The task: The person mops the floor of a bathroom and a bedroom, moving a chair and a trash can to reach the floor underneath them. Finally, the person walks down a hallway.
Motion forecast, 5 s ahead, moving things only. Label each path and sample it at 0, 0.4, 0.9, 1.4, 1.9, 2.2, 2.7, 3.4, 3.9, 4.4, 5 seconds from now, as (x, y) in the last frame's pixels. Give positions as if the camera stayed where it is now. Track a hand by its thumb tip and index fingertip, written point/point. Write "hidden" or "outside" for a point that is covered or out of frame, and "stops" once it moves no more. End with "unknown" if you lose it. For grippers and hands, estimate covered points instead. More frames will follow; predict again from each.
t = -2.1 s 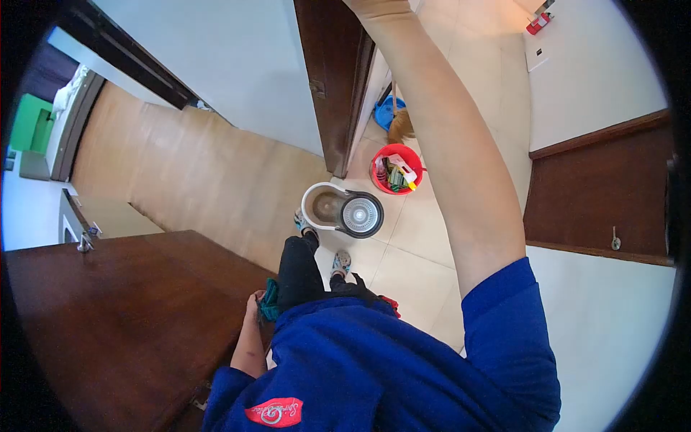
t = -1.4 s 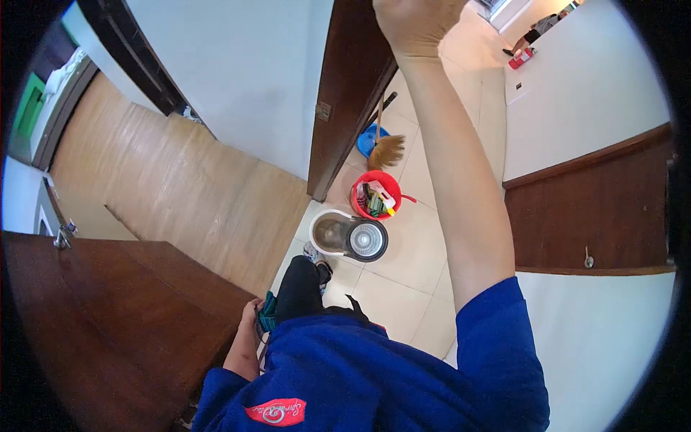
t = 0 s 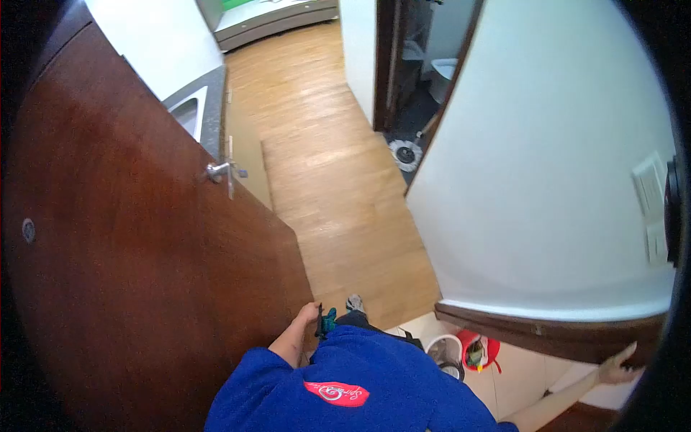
spin mop with round white head: (423, 132) (423, 132) (423, 132) (423, 132) (436, 79) (424, 94) (418, 99) (463, 121) (430, 111) (471, 113) (419, 109)
left hand: (322, 308)/(322, 308) (336, 251)/(333, 255) (273, 171)/(267, 175) (302, 156)/(301, 160) (397, 74)/(400, 73) (421, 102)/(426, 103) (416, 102)/(418, 100) (451, 110)/(460, 113) (403, 87)/(410, 95) (432, 79)/(442, 81) (406, 98)/(409, 100)

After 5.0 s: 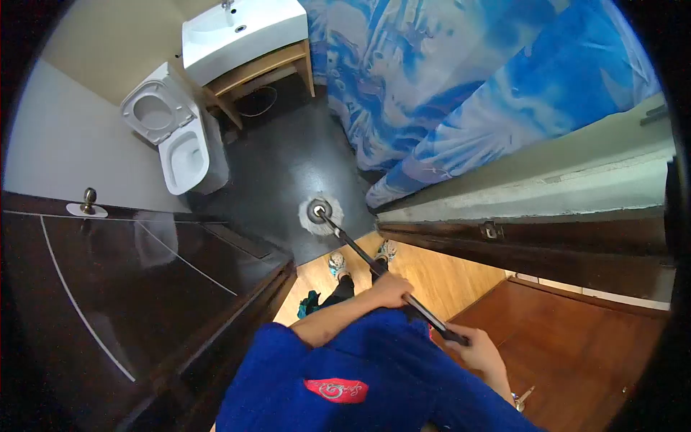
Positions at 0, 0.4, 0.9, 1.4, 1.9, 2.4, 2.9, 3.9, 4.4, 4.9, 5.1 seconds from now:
spin mop with round white head: (374, 265) (332, 235) (349, 275) (404, 333) (337, 428) outside outside (82, 335) (55, 313) (56, 291) (54, 271)
left hand: (406, 301)/(404, 296) (356, 261)/(357, 252) (376, 291)/(375, 286) (439, 314)/(434, 307) (379, 398)/(369, 396) outside outside (82, 341)/(85, 344) (61, 300)/(60, 300) (65, 283)/(65, 282) (63, 261)/(62, 260)
right hand: (447, 344)/(448, 327) (405, 301)/(399, 282) (433, 332)/(427, 314) (524, 371)/(524, 361) outside outside outside (50, 341)/(49, 333) (35, 308)/(36, 307) (39, 272)/(40, 272) (35, 251)/(37, 250)

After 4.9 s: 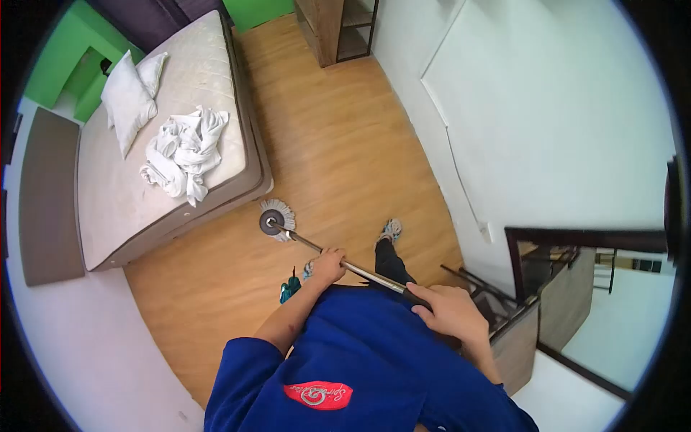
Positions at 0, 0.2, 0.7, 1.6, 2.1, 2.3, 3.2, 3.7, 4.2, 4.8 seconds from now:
spin mop with round white head: (321, 251) (381, 223) (441, 174) (417, 205) (215, 273) (243, 279) (129, 287) (148, 317) (102, 311) (110, 316)
left hand: (343, 264)/(344, 259) (396, 244)/(398, 238) (455, 209)/(454, 201) (455, 227)/(452, 222) (246, 272)/(244, 267) (277, 281)/(278, 277) (157, 291)/(156, 285) (182, 326)/(183, 321) (122, 319)/(122, 317) (133, 328)/(132, 322)
right hand: (418, 309)/(413, 286) (491, 260)/(485, 243) (550, 202)/(546, 188) (533, 254)/(532, 228) (270, 312)/(267, 295) (310, 337)/(312, 320) (133, 315)/(134, 306) (140, 381)/(144, 375) (91, 351)/(90, 342) (96, 365)/(94, 355)

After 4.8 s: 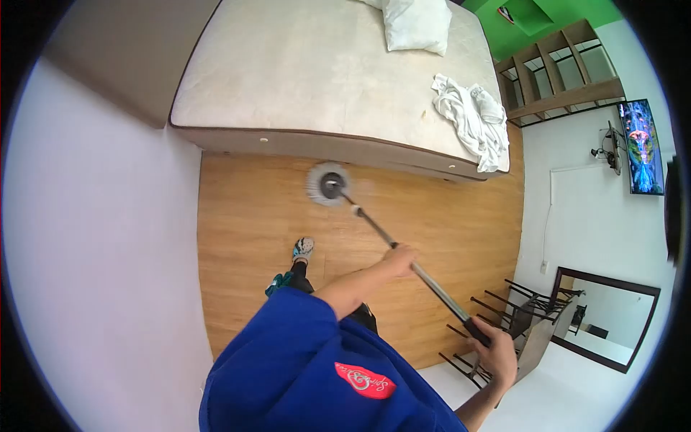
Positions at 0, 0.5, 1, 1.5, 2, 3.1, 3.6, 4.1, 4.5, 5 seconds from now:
spin mop with round white head: (392, 244) (298, 274) (418, 329) (318, 346) (414, 329) (520, 309) (525, 292) (554, 302) (566, 299) (551, 313)
left hand: (411, 270)/(413, 261) (318, 281)/(317, 275) (428, 339)/(432, 332) (332, 347)/(335, 343) (413, 330)/(414, 327) (506, 321)/(508, 318) (503, 301)/(503, 298) (540, 311)/(544, 306) (552, 308)/(553, 307) (536, 325)/(537, 322)
right hand: (469, 344)/(477, 320) (389, 352)/(383, 333) (472, 405)/(478, 392) (394, 418)/(391, 405) (458, 394)/(460, 385) (552, 352)/(553, 345) (553, 331)/(552, 322) (572, 337)/(573, 329) (577, 329)/(578, 323) (575, 342)/(575, 336)

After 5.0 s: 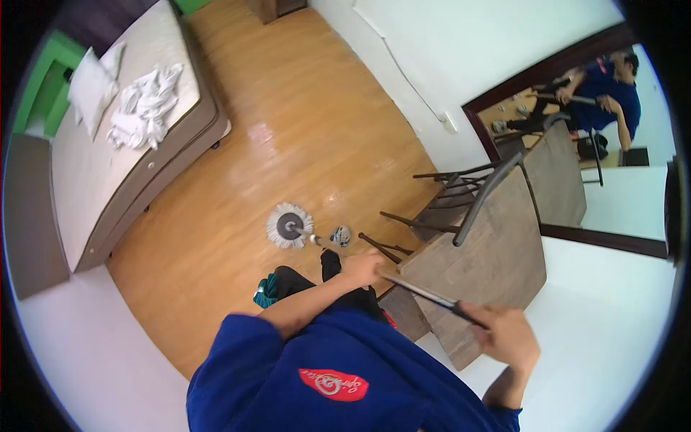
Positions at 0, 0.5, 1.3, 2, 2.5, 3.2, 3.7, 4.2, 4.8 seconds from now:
spin mop with round white head: (344, 255) (277, 305) (237, 330) (148, 364) (193, 396) (150, 395) (161, 411) (179, 409) (202, 407)
left hand: (375, 275)/(378, 267) (325, 300)/(322, 296) (286, 324)/(286, 319) (167, 353)/(164, 348) (229, 400)/(227, 394) (168, 387)/(167, 385) (182, 413)/(182, 411) (200, 409)/(199, 406) (197, 414)/(195, 416)
right hand: (477, 331)/(470, 307) (339, 410)/(328, 396) (278, 431)/(278, 418) (169, 395)/(163, 385) outside (167, 428)/(162, 421) outside outside outside

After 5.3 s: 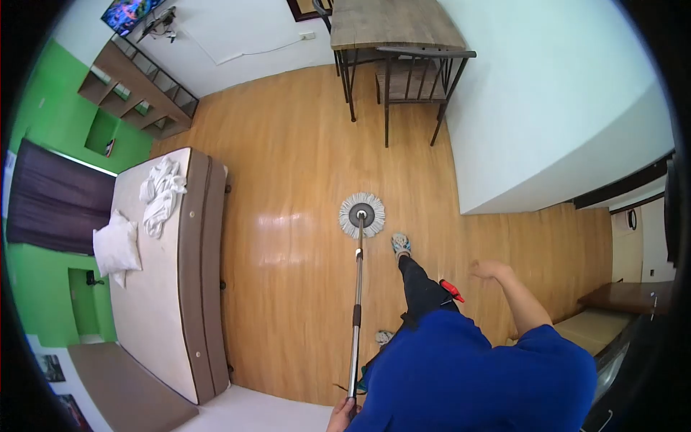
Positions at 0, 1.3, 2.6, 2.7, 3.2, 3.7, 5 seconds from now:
spin mop with round white head: (357, 302) (327, 235) (380, 70) (381, 70) (355, 144) (387, 121) (359, 189)
chair with wooden seat and black metal frame: (413, 82) (423, 140) (440, 194) stops
left hand: (349, 390)/(351, 393) (295, 324)/(299, 330) (372, 95)/(376, 103) (372, 100)/(376, 107) (301, 193)/(302, 207) (349, 161)/(347, 175) (302, 268)/(299, 283)
right hand: (466, 272)/(470, 265) (428, 158)/(438, 151) (437, 237)/(445, 227) (440, 238)/(446, 227) (439, 241)/(445, 232) (441, 231)/(446, 222) (439, 219)/(445, 216)

